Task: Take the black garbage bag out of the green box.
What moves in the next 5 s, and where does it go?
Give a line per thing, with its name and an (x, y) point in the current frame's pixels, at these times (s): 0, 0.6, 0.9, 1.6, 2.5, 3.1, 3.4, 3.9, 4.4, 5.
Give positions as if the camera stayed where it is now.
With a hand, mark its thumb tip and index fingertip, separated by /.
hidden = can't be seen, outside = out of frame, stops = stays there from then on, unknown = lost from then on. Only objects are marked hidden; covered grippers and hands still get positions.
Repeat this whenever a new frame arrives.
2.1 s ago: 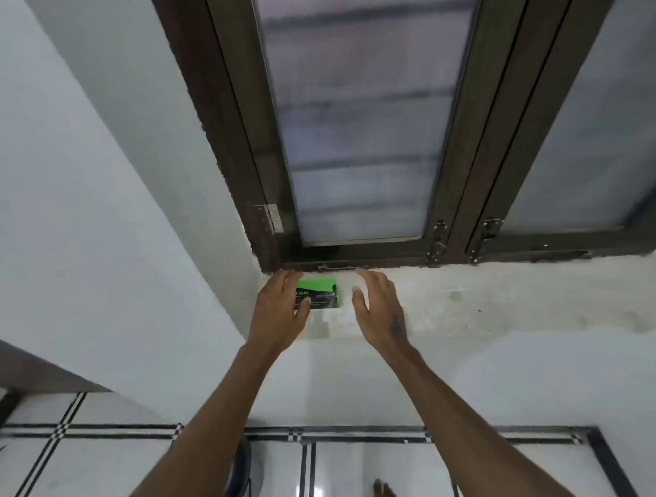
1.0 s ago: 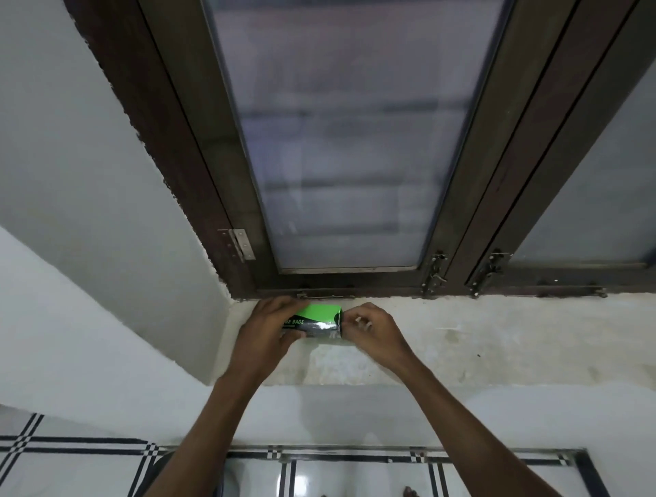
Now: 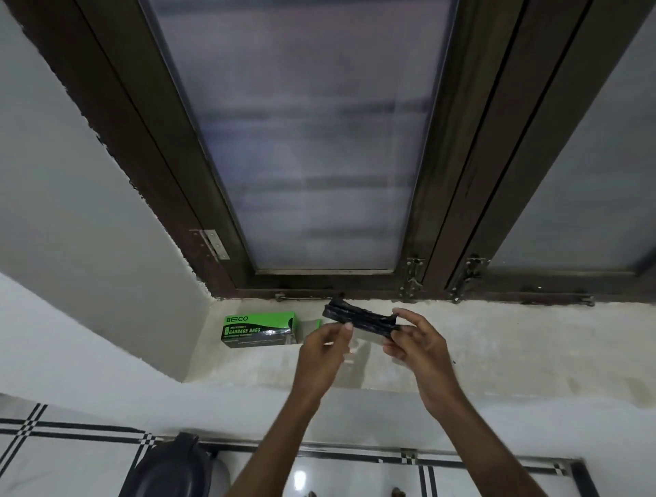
roll of black garbage bags: (361, 318) (405, 315) (415, 315) (423, 337) (418, 347) (405, 350) (394, 345) (402, 344) (398, 348) (408, 348)
black garbage bag: hidden (420, 319) (442, 312) (458, 332) (500, 334) (507, 336) (502, 335) (523, 339) (519, 343) (558, 349)
left hand: (351, 327)/(357, 338) (386, 290)/(406, 308) (396, 297)/(414, 301) (429, 286)/(448, 306) (421, 333)/(420, 327) (420, 335)/(418, 335) (388, 328)/(401, 323) (426, 332)/(412, 326) (400, 337)/(412, 332) (409, 337)/(424, 328)
right hand: (393, 333)/(392, 313) (425, 303)/(418, 309) (466, 302)/(454, 296) (505, 310)/(486, 296) (604, 299)/(597, 290) (628, 299)/(628, 295) (639, 305)/(632, 296) outside/(633, 286) (651, 310)/outside (449, 340)/(452, 341)

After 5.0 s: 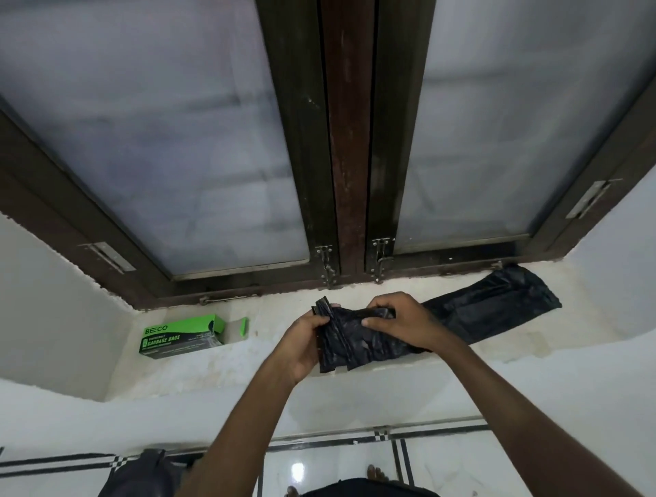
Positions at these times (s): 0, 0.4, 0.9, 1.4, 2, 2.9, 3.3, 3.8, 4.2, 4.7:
green and black garbage bag box: (182, 336) (182, 336) (182, 336) (182, 336) (182, 336) (182, 336) (193, 334) (195, 330) (186, 326) (191, 328)
roll of black garbage bags: (325, 334) (331, 335) (330, 332) (336, 328) (307, 323) (235, 324) (243, 318) (213, 324) (211, 320) hidden
black garbage bag: (463, 315) (467, 312) (472, 312) (472, 314) (478, 309) (435, 323) stops
left hand: (326, 324)/(340, 313) (333, 299)/(350, 315) (342, 325)/(346, 311) (348, 321)/(353, 312) (314, 301)/(313, 299) (218, 326)/(227, 317) (191, 357)/(194, 315) (199, 346)/(196, 313) (193, 342)/(186, 308) (200, 348)/(195, 312)
right hand: (362, 321)/(366, 322) (369, 312)/(367, 311) (385, 314)/(369, 305) (368, 307)/(372, 310) (387, 293)/(392, 276) (256, 316)/(245, 312) (257, 317)/(247, 314) (217, 327)/(214, 320) (240, 310)/(233, 309) (213, 319)/(217, 309)

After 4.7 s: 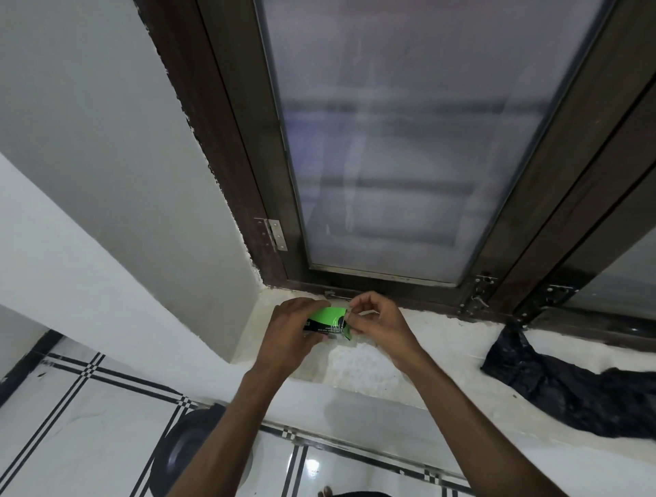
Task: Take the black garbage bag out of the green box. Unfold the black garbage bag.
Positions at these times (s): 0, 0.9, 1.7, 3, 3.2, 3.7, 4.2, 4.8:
green and black garbage bag box: (319, 319) (300, 325) stops
black garbage bag: (579, 395) (609, 397) (521, 429) outside outside outside outside outside
left hand: (326, 342)/(327, 305) (500, 369)/(510, 349) (457, 467)/(454, 459) outside outside outside outside outside
right hand: (346, 318)/(351, 309) outside/(655, 348) outside outside outside outside outside outside

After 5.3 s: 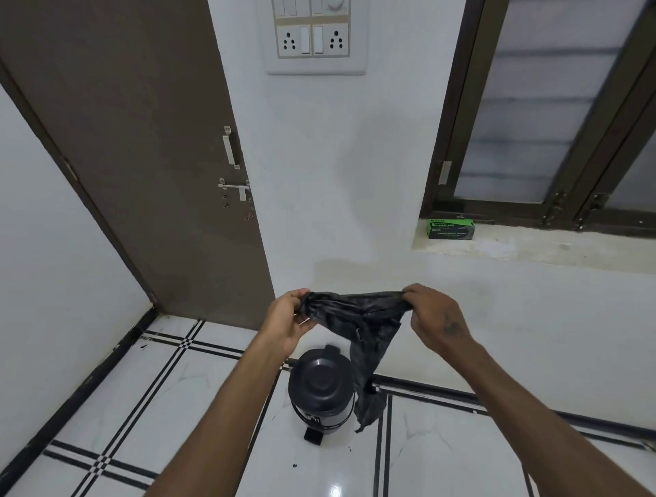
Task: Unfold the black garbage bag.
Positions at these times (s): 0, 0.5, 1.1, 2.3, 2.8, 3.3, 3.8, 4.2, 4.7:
black garbage bag: (366, 330) (350, 323) (353, 316) (373, 305) (383, 340) (400, 381) (363, 335) (348, 347) (358, 343)
left hand: (300, 311)/(312, 295) (300, 319)/(314, 307) (347, 288)/(332, 284) (296, 314)/(313, 301) (305, 388)/(303, 358) (401, 349)/(379, 333) (314, 295)/(322, 308) (303, 307)/(305, 304) (322, 311)/(315, 309)
right hand: (419, 310)/(405, 306) (400, 308)/(396, 291) (387, 295)/(392, 307) (445, 300)/(451, 295) (435, 319)/(444, 310) (390, 314)/(398, 302) (435, 345)/(410, 333) (393, 355)/(381, 321) (400, 313)/(418, 319)

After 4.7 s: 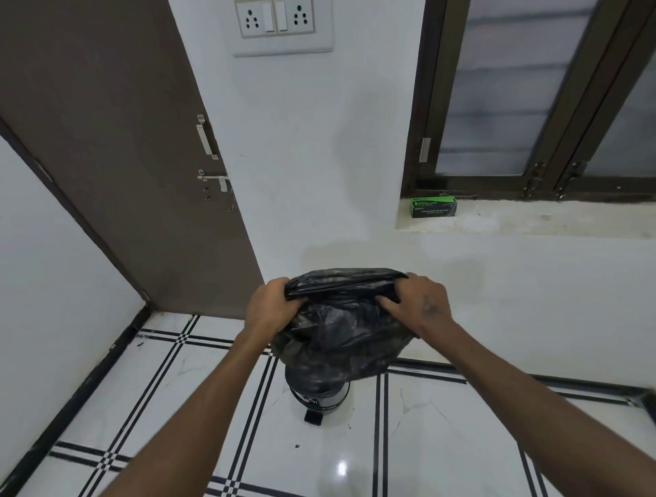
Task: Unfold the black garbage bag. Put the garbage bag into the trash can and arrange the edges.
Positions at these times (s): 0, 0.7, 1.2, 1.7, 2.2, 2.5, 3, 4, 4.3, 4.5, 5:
black garbage bag: (341, 324) (346, 328) (354, 315) (350, 333) (351, 361) (323, 372) (255, 351) (267, 353) (279, 339) (285, 327) (308, 349)
left hand: (303, 295)/(297, 293) (279, 311)/(281, 296) (297, 283)/(301, 299) (304, 296)/(287, 301) (278, 362)/(280, 355) (238, 366)/(238, 359) (197, 341)/(195, 335) (209, 331)/(207, 331) (236, 329)/(238, 323) (243, 329)/(255, 319) (272, 344)/(281, 335)
right hand: (381, 292)/(399, 297) (405, 280)/(414, 294) (414, 314)/(418, 301) (411, 300)/(407, 300) (422, 358)/(406, 360) (383, 338)/(369, 341) (325, 306)/(309, 308) (321, 317)/(321, 315) (318, 332)/(322, 313) (319, 327)/(326, 309) (337, 355)/(343, 343)

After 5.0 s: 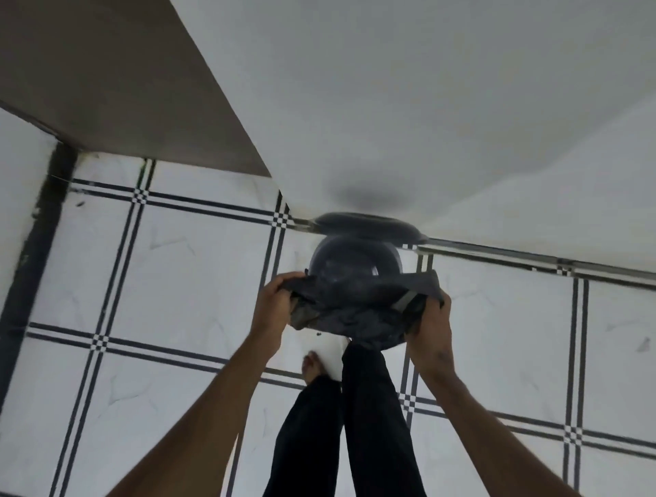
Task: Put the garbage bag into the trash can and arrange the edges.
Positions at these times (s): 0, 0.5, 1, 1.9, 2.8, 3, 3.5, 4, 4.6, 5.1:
black garbage bag: (362, 306) (364, 275) (358, 272) (361, 257) (357, 265) (356, 265) (356, 275) (356, 275) (346, 276) (339, 275)
left hand: (291, 294)/(307, 279) (302, 281)/(311, 262) (315, 249)/(322, 248) (317, 253)/(321, 255) (306, 269)/(310, 272) (315, 280)/(308, 275) (298, 300)/(296, 291) (313, 309)/(310, 302) (314, 321)/(314, 316) (303, 301)/(309, 304)
right hand: (417, 318)/(427, 292) (412, 303)/(419, 275) (404, 273)/(403, 277) (408, 268)/(399, 266) (407, 293)/(406, 293) (398, 301)/(403, 296) (402, 306)/(407, 303) (393, 309)/(392, 306) (385, 303)/(382, 288) (350, 280)/(340, 278)

